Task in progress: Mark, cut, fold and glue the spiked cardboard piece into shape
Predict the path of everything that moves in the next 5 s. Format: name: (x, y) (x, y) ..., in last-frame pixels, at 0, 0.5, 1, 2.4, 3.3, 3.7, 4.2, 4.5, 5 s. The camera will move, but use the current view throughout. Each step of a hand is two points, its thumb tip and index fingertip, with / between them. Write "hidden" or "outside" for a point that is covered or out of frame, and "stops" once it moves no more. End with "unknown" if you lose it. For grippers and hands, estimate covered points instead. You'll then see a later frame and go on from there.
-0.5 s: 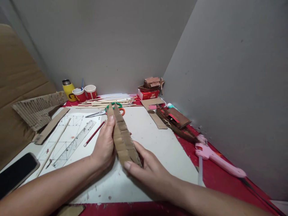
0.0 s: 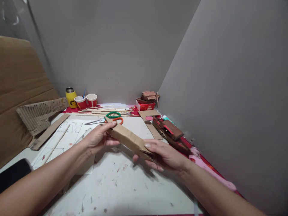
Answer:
spiked cardboard piece: (129, 140) (128, 140) (131, 138) (132, 173) (140, 173) (143, 179) (145, 180) (140, 169) (140, 174)
left hand: (118, 122)/(120, 124) (114, 121)/(118, 123) (111, 116)/(105, 110) (145, 158)/(144, 159) (139, 147)/(137, 140) (144, 153)/(141, 141) (143, 154)/(141, 143) (138, 149)/(135, 142) (132, 142)/(138, 146)
right hand: (142, 143)/(134, 149) (141, 142)/(133, 147) (142, 150)/(144, 152) (151, 161)/(147, 153) (153, 163)/(136, 145) (151, 162)/(137, 150) (152, 160)/(139, 147) (148, 152)/(142, 143) (146, 157)/(141, 146)

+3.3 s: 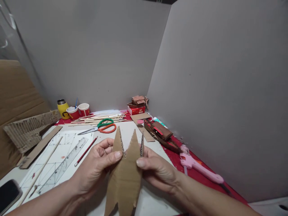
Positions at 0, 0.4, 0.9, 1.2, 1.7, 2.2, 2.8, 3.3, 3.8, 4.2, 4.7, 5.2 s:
spiked cardboard piece: (126, 177) (129, 183) (131, 184) (127, 174) (128, 179) (127, 171) (124, 182) (123, 187) (119, 194) (119, 183) (126, 171) (122, 158)
left hand: (124, 152)/(124, 145) (128, 157)/(128, 146) (127, 158)/(128, 148) (125, 154)/(124, 147) (120, 148)/(127, 151) (112, 137)/(120, 148) (116, 143)/(129, 151) (119, 145)/(133, 160) unknown
right hand: (137, 165)/(123, 151) (136, 165)/(124, 155) (136, 163)/(125, 152) (134, 156)/(129, 148) (131, 161)/(128, 151) (132, 151)/(130, 144) (122, 175)/(116, 161) (122, 180)/(115, 169) (118, 188)/(111, 174) (120, 170)/(116, 156) (122, 162)/(122, 142) (127, 154)/(121, 147)

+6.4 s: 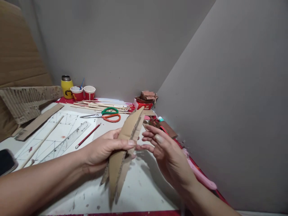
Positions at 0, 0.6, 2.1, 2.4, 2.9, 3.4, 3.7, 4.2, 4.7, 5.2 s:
spiked cardboard piece: (123, 152) (137, 178) (147, 180) (148, 182) (147, 183) (141, 171) (130, 159) (134, 164) (134, 168) (133, 173)
left hand: (140, 145)/(142, 137) (138, 172)/(155, 173) (151, 164)/(155, 203) (150, 166)/(153, 206) (150, 167)/(153, 207) (139, 148)/(150, 182) (128, 134)/(145, 151) (130, 134)/(133, 129) (130, 137)/(131, 132) (133, 140)/(135, 136)
right hand: (153, 135)/(146, 129) (159, 138)/(143, 134) (165, 132)/(159, 150) (166, 135)/(160, 151) (163, 135)/(158, 152) (163, 131)/(148, 134) (140, 136)/(134, 127) (134, 144)/(129, 137) (133, 149)/(134, 141) (132, 153)/(128, 144)

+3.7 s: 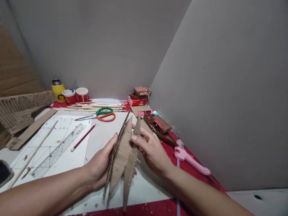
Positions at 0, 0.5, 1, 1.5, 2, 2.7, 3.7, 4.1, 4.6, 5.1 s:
spiked cardboard piece: (123, 157) (127, 162) (128, 165) (127, 170) (127, 175) (127, 177) (127, 176) (127, 175) stops
left hand: (120, 133)/(138, 148) (121, 132)/(125, 127) (121, 136)/(124, 130) (125, 138)/(129, 134) (126, 145)/(133, 140) (124, 149)/(130, 142) (124, 148)/(127, 137) (123, 150)/(127, 139) (124, 149)/(128, 133) (128, 143)/(123, 131)
right hand: (131, 134)/(126, 125) (126, 142)/(121, 135) (126, 146)/(126, 139) (126, 151)/(121, 143) (125, 152)/(125, 156) (125, 150)/(126, 156) (125, 149)/(126, 157) (125, 148)/(123, 157) (126, 146)/(117, 147) (128, 141)/(120, 142)

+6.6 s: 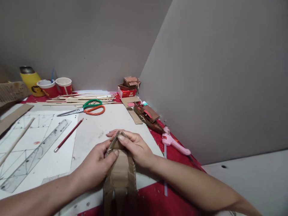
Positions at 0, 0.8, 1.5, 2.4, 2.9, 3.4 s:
spiked cardboard piece: (120, 173) (112, 166) (115, 172) (112, 168) (119, 174) (119, 180)
pink hot glue gun: (172, 142) (168, 137) (183, 154) (146, 149) (145, 138) (144, 147)
left hand: (125, 151)/(127, 146) (116, 146)/(115, 146) (111, 150)/(115, 142) (114, 145)/(109, 144) (118, 149)/(116, 148) (121, 153)/(122, 158)
right hand: (117, 135)/(107, 139) (167, 142)/(166, 136) (180, 160)/(164, 162) (135, 155)/(126, 144) (130, 146)/(124, 140) (126, 154)/(125, 138)

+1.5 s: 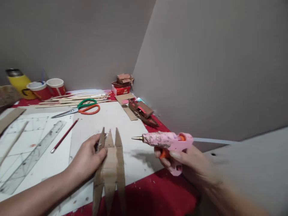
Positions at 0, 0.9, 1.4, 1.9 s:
spiked cardboard piece: (110, 168) (107, 164) (114, 169) (114, 174)
pink hot glue gun: (170, 144) (138, 143) (137, 133) (137, 141)
left hand: (106, 148)/(110, 140) (109, 142)/(104, 142) (112, 146)/(111, 145) (116, 149)/(117, 154)
right hand: (167, 150)/(155, 153) (128, 149)/(120, 140) (123, 142)/(118, 137) (121, 150)/(118, 135)

